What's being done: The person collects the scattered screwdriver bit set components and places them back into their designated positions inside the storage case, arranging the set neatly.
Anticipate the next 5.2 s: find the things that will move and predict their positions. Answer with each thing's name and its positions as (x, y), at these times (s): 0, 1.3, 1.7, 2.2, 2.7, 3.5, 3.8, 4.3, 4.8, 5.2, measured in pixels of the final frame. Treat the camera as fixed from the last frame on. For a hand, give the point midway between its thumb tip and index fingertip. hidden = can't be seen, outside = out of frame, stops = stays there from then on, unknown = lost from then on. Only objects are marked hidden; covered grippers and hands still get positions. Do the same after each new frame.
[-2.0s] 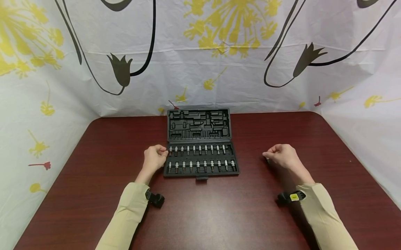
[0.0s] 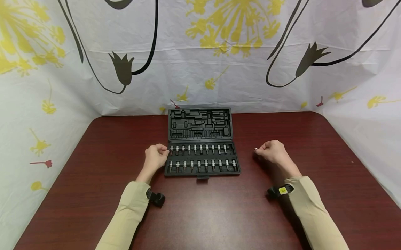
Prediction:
silver screwdriver socket bit: (256, 149) (237, 146) (231, 147) stops
left hand: (172, 150) (172, 150) (172, 150) (171, 150) (172, 150) (172, 151) (171, 151) (170, 145) (169, 127) (172, 127)
right hand: (262, 153) (243, 148) (237, 148) (236, 149) (237, 148) (237, 145) (237, 145) (239, 133) (236, 125) (236, 126)

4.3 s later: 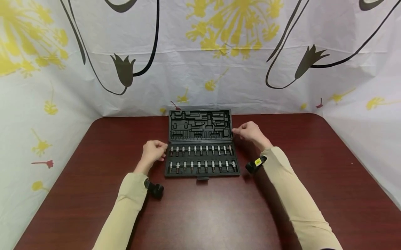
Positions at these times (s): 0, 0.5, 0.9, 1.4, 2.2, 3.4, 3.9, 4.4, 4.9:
black plastic bit storage case: (201, 144) (201, 144) (202, 144) (202, 143) (201, 142) (201, 145) (201, 148) (202, 154) (202, 157)
left hand: (171, 145) (169, 128) (173, 128) (172, 128) (172, 129) (170, 134) (169, 137) (168, 143) (168, 148)
right hand: (239, 134) (236, 126) (235, 127) (235, 127) (237, 128) (239, 132) (240, 136) (243, 141) (243, 146)

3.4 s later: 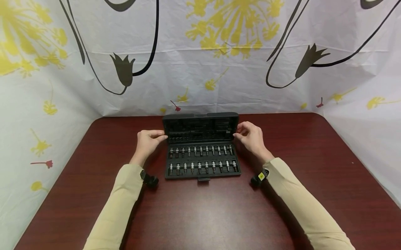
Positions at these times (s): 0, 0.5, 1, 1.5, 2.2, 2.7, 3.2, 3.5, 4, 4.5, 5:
black plastic bit storage case: (202, 145) (202, 148) (202, 154) (203, 157) stops
left hand: (170, 134) (169, 137) (168, 143) (169, 148) (169, 149) (171, 157) (171, 160) (172, 159) (177, 161) (181, 161) (203, 168)
right hand: (239, 132) (241, 136) (244, 141) (244, 145) (243, 148) (241, 156) (241, 161) (240, 161) (219, 163) (206, 169) (206, 169)

